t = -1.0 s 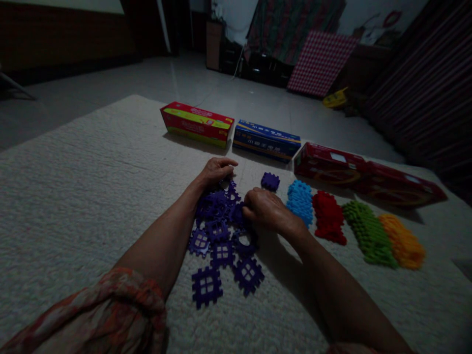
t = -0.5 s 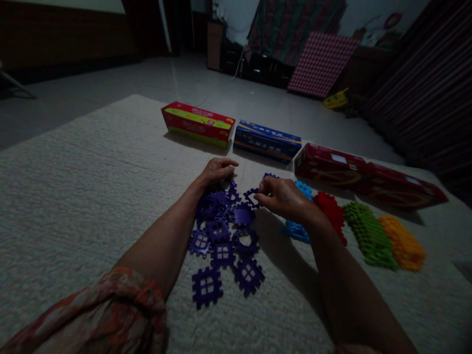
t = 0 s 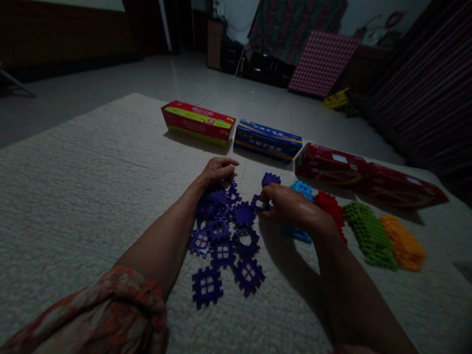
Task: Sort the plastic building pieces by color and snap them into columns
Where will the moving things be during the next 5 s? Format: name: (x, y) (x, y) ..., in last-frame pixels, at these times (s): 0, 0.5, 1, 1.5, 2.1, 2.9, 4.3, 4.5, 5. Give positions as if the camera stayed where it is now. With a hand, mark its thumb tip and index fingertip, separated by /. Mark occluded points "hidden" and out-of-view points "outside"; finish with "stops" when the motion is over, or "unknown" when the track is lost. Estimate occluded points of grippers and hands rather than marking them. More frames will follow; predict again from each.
purple square piece with cutout: (259, 205) (260, 204) (264, 201) (264, 198) stops
solid purple square piece: (243, 213) (243, 213) (243, 213) (243, 213) (242, 214) (240, 206) (263, 197) (263, 197) (260, 201)
right hand: (265, 212)/(263, 203) (263, 213)/(259, 204) (268, 210)/(266, 200) (270, 205)/(266, 196) (246, 227)/(241, 213) (248, 201)/(241, 195) (266, 204)/(265, 190) (266, 207)/(265, 194) (261, 209)/(261, 197)

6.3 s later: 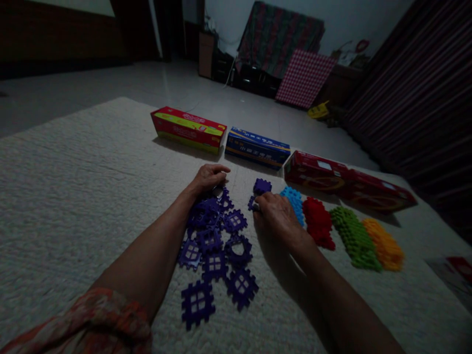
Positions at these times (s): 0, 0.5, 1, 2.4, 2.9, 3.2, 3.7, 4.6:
purple square piece with cutout: (254, 204) (251, 210) (261, 189) (263, 184) (263, 184) (263, 184) (263, 184) hidden
purple square window piece: (235, 221) (235, 221) (235, 221) (235, 221) (235, 226) (243, 213) (244, 214) (262, 183)
right hand: (259, 212)/(256, 210) (254, 218)/(254, 214) (261, 201)/(260, 190) (243, 216)/(238, 212) (245, 224)/(242, 217) (253, 212)/(252, 212) (255, 226)/(247, 215) (265, 188)/(262, 179)

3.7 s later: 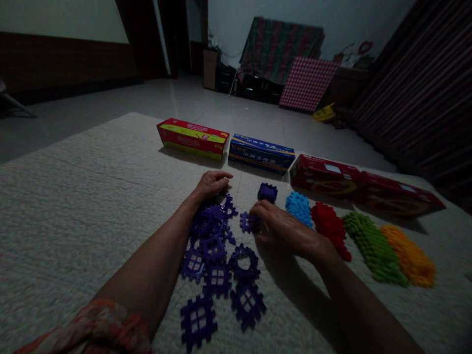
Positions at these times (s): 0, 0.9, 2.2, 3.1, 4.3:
purple square window piece: (249, 222) (267, 189) stops
purple square window piece: (198, 321) (198, 321) (198, 321) (205, 295) (207, 275)
left hand: (228, 182)/(233, 177) (227, 182)/(233, 178) (219, 171)/(221, 165) (215, 201)/(223, 194) (226, 183)/(233, 178)
right hand: (261, 234)/(251, 222) (271, 194)/(267, 185) (235, 208)/(233, 201) (204, 317)/(213, 256) (237, 226)/(223, 212)

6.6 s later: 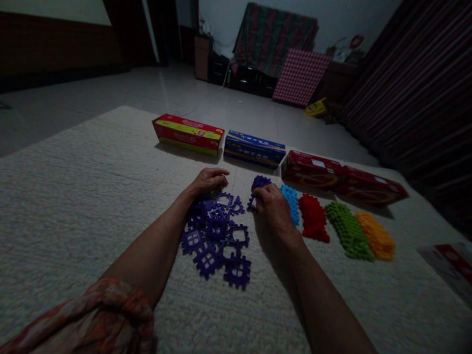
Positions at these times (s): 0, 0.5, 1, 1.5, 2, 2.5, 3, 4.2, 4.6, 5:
purple square piece: (253, 201) (259, 187) (258, 189) (259, 188) (260, 188) hidden hidden hidden hidden hidden
purple square piece with round hole: (224, 201) (224, 201) (224, 201) (224, 201) (222, 201) (230, 193) (257, 193) stops
left hand: (225, 181)/(229, 175) (226, 181)/(229, 175) (225, 181)/(229, 175) (223, 179)/(229, 173) (223, 178)/(228, 172) (223, 178)/(228, 172) (222, 177)/(227, 172) (221, 173)/(223, 167) stops
right hand: (261, 199)/(252, 194) (266, 189)/(260, 185) (263, 188)/(259, 184) (250, 194)/(244, 190) (228, 211)/(223, 210) (240, 195)/(235, 196) (266, 191)/(260, 189) (224, 209)/(222, 208) (226, 211)/(223, 212) (214, 233)/(211, 221)

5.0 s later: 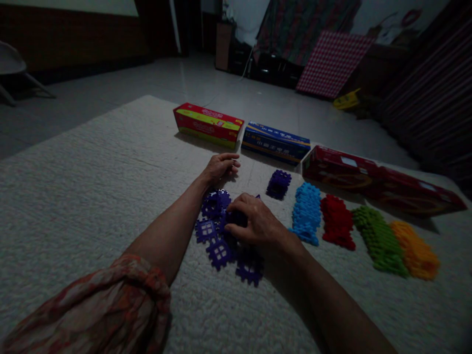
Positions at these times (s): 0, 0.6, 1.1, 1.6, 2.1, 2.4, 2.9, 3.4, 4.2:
purple square window piece: (233, 220) (231, 221) (265, 196) (277, 189) stops
purple square window piece: hidden hidden (230, 215) (230, 215) (230, 215) (230, 215) (232, 214) (243, 200) (242, 205)
right hand: (228, 225)/(226, 213) (235, 222)/(230, 214) (273, 197)/(270, 195) (284, 190)/(278, 186) (285, 188)/(280, 183) (263, 197)/(257, 195) (234, 220)/(228, 213) (250, 196)/(243, 191) (242, 208)/(242, 197)

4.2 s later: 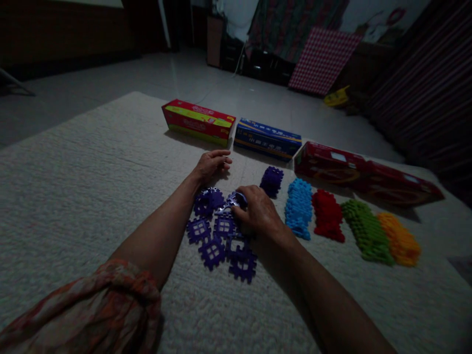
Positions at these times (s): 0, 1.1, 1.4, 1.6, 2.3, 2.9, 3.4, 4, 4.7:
purple square window piece: (235, 203) (264, 188) stops
purple square frame piece: hidden hidden hidden hidden (208, 203) (241, 212) (246, 209) (246, 202) (250, 209)
left hand: (229, 159)/(229, 154) (229, 160)/(229, 154) (226, 158)/(227, 151) (224, 156)/(224, 148) (221, 156)/(222, 147) (214, 176)/(220, 169) (220, 175)/(225, 170) stops
right hand: (235, 206)/(234, 195) (270, 197)/(262, 174) (259, 195)/(253, 178) (235, 204)/(225, 193) (209, 201)/(215, 203) (246, 207)/(246, 211) (256, 208)/(251, 205) (254, 203)/(250, 204) (258, 207)/(256, 205)

